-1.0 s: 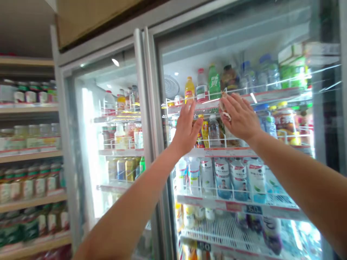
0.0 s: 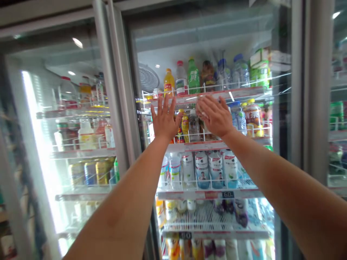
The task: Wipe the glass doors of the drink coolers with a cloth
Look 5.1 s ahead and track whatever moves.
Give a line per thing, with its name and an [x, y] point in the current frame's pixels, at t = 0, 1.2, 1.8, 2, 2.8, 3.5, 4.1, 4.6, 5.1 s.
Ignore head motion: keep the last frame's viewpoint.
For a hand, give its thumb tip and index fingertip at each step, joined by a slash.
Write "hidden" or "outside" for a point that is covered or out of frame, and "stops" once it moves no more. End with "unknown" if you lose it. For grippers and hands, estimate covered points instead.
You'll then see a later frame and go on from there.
crumpled beige cloth: [202, 108] [217, 102] [207, 114] [200, 117] [195, 102] [182, 112] [180, 115] [193, 117] [207, 142]
left hand: [181, 114]/[175, 98] [181, 114]/[175, 99] [180, 114]/[176, 98] [181, 114]/[176, 98] [185, 112]/[175, 98] [186, 121]/[186, 105] [192, 125]/[192, 123] [195, 129]/[198, 114] [201, 152]/[213, 144]
right hand: [203, 112]/[199, 100] [211, 112]/[209, 97] [206, 120]/[200, 108] [202, 125]/[194, 114] [196, 109]/[188, 96] [187, 111]/[183, 94] [216, 120]/[217, 105] [223, 123]/[219, 109] [224, 124]/[219, 109]

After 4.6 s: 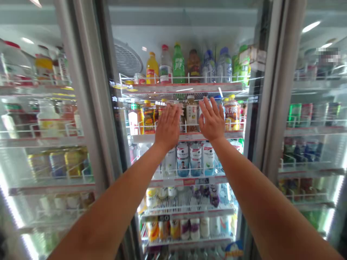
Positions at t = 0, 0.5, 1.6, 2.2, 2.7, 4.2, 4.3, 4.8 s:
crumpled beige cloth: [173, 108] [186, 134] [155, 110] [193, 148] [178, 142] [172, 144] [169, 134] [141, 94]
left hand: [174, 121]/[179, 106] [179, 144]/[191, 136] [164, 129]/[165, 110] [182, 153]/[196, 148] [171, 153]/[183, 148] [164, 153]/[176, 144] [165, 145]/[177, 136] [156, 111]/[156, 96]

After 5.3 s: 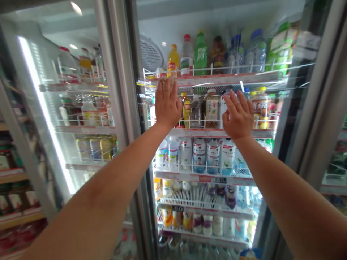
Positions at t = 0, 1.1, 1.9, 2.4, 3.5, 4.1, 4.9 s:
crumpled beige cloth: [167, 82] [227, 94] [218, 100] [234, 95] [224, 99] [218, 102] [200, 88]
right hand: [227, 112]/[224, 96] [222, 115]/[219, 102] [223, 117]/[216, 103] [233, 112]/[232, 95] [226, 114]/[221, 101] [221, 118]/[215, 105] [207, 102]/[198, 91]

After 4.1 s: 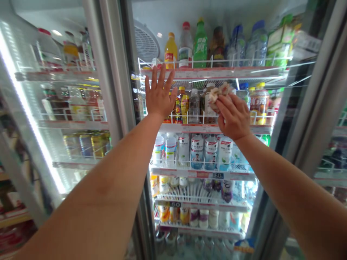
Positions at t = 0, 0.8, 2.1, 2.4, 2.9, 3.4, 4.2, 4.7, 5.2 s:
crumpled beige cloth: [219, 96] [201, 80] [216, 75] [196, 90] [211, 79] [207, 84] [194, 121] [201, 145] [200, 136]
left hand: [177, 89]/[176, 70] [177, 90]/[176, 72] [177, 90]/[177, 71] [174, 91]/[173, 71] [170, 114]/[168, 98] stops
right hand: [222, 113]/[215, 99] [208, 96]/[199, 84] [211, 96]/[209, 78] [201, 104]/[193, 91] [211, 99]/[205, 82] [208, 101]/[201, 87] [202, 136]/[192, 125] [206, 143]/[200, 143] [206, 145]/[195, 135]

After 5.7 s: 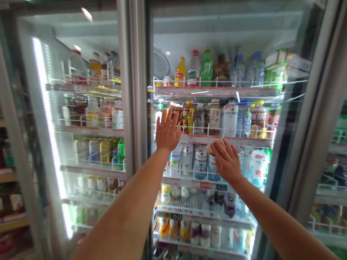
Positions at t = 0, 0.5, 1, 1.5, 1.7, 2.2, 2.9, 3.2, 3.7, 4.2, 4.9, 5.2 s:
crumpled beige cloth: [215, 147] [188, 134] [184, 127] [183, 138] [183, 140] [195, 151] [189, 139] [186, 132] [177, 131] [173, 152] [178, 147] [202, 166]
left hand: [179, 127]/[178, 113] [181, 128]/[178, 113] [177, 127]/[179, 116] [175, 139]/[180, 131] [190, 145]/[187, 135] [198, 163]/[205, 151] [194, 152]/[197, 139] [192, 145]/[196, 131] [185, 144]/[185, 130] [179, 163]/[178, 150] [182, 158]/[183, 145] [191, 171]/[204, 165]
right hand: [216, 157]/[212, 146] [192, 141]/[190, 127] [200, 146]/[198, 132] [206, 155]/[209, 141] [206, 154]/[209, 141] [208, 156]/[210, 142] [211, 157]/[210, 144] stops

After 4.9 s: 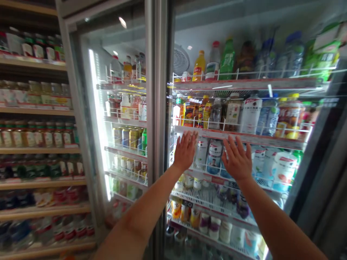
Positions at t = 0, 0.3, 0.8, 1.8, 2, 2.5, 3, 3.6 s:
crumpled beige cloth: [191, 138] [213, 158] [202, 134] [196, 117] [217, 137] [224, 148] [232, 168] [269, 166]
left hand: [194, 148]/[196, 136] [202, 161]/[215, 157] [194, 144]/[206, 137] [200, 135]/[202, 120] [223, 156]/[222, 136] [198, 144]/[199, 131] stops
right hand: [224, 152]/[224, 139] [223, 151]/[224, 139] [224, 152]/[224, 139] [224, 153]/[227, 139] [218, 157]/[229, 140] [224, 151]/[223, 141] [235, 176]/[232, 165] [257, 172]/[273, 164]

